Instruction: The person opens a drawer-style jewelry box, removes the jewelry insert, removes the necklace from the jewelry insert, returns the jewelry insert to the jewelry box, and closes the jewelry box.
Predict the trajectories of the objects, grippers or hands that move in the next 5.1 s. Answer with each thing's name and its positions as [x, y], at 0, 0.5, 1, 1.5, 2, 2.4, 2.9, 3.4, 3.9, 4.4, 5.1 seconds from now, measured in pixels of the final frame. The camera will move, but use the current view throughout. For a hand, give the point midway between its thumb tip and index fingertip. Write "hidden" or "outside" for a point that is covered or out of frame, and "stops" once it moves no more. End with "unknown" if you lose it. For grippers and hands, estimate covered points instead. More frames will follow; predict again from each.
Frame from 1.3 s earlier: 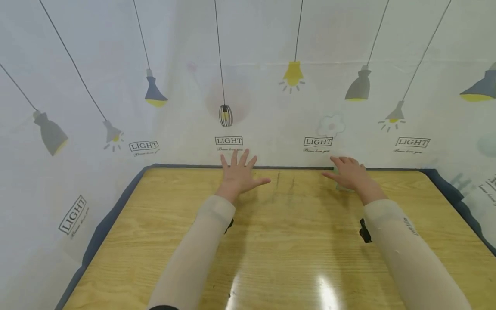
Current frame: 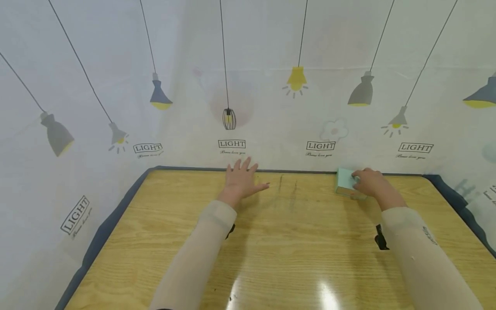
light blue drawer-style jewelry box: [350, 183] [348, 187] [346, 189] [344, 193] [341, 196] [336, 198] [329, 201] [322, 204] [311, 207] [309, 210] [310, 211]
right hand: [349, 179] [349, 182] [346, 182] [340, 186] [333, 182] [328, 182] [321, 183] [315, 187] [304, 190] [300, 193] [301, 193]

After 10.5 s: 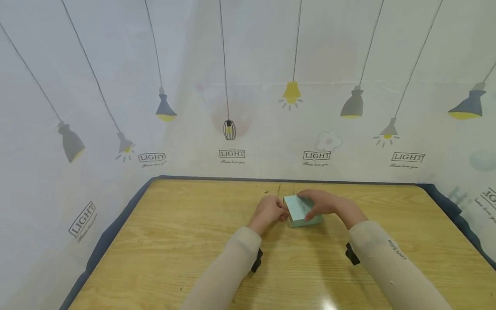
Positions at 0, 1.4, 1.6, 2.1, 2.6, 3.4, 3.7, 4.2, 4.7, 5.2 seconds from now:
left hand: [285, 210] [281, 210] [281, 211] [279, 210] [276, 211] [274, 212] [273, 212] [270, 212] stops

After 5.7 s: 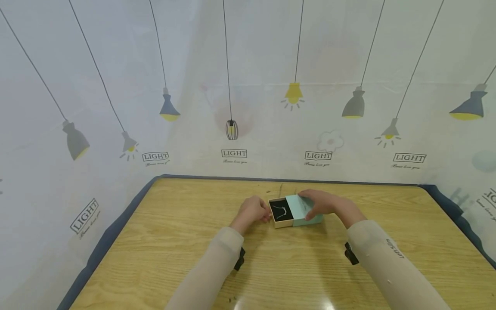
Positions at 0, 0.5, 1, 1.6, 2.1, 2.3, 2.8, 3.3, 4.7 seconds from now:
left hand: [267, 212] [266, 213] [265, 212] [265, 212] [263, 212] [263, 213] [264, 212] [269, 201] [280, 205]

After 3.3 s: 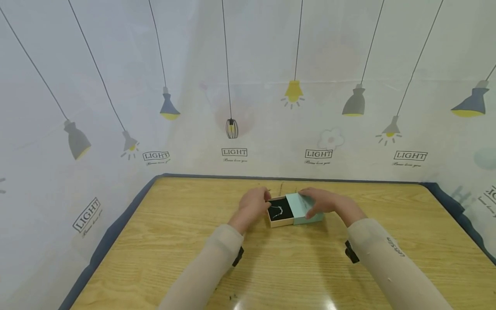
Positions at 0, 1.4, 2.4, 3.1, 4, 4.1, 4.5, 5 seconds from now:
left hand: [269, 199] [280, 204] [278, 209] [279, 210] [281, 200] [281, 201] [278, 198] [274, 195]

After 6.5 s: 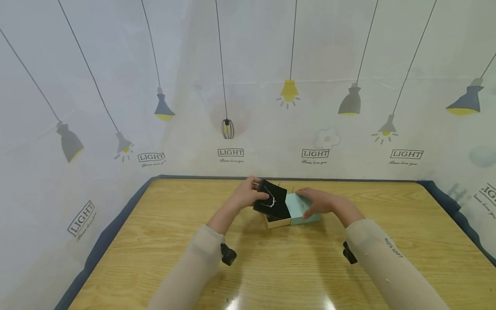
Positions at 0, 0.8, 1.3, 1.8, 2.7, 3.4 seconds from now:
black square jewelry insert: [270, 198] [269, 201] [270, 203] [272, 205] [274, 212] [274, 213]
silver necklace: [269, 201] [267, 202] [267, 203] [268, 204] [270, 212] [270, 212]
right hand: [297, 202] [297, 202] [297, 202] [297, 202] [294, 195] [284, 196]

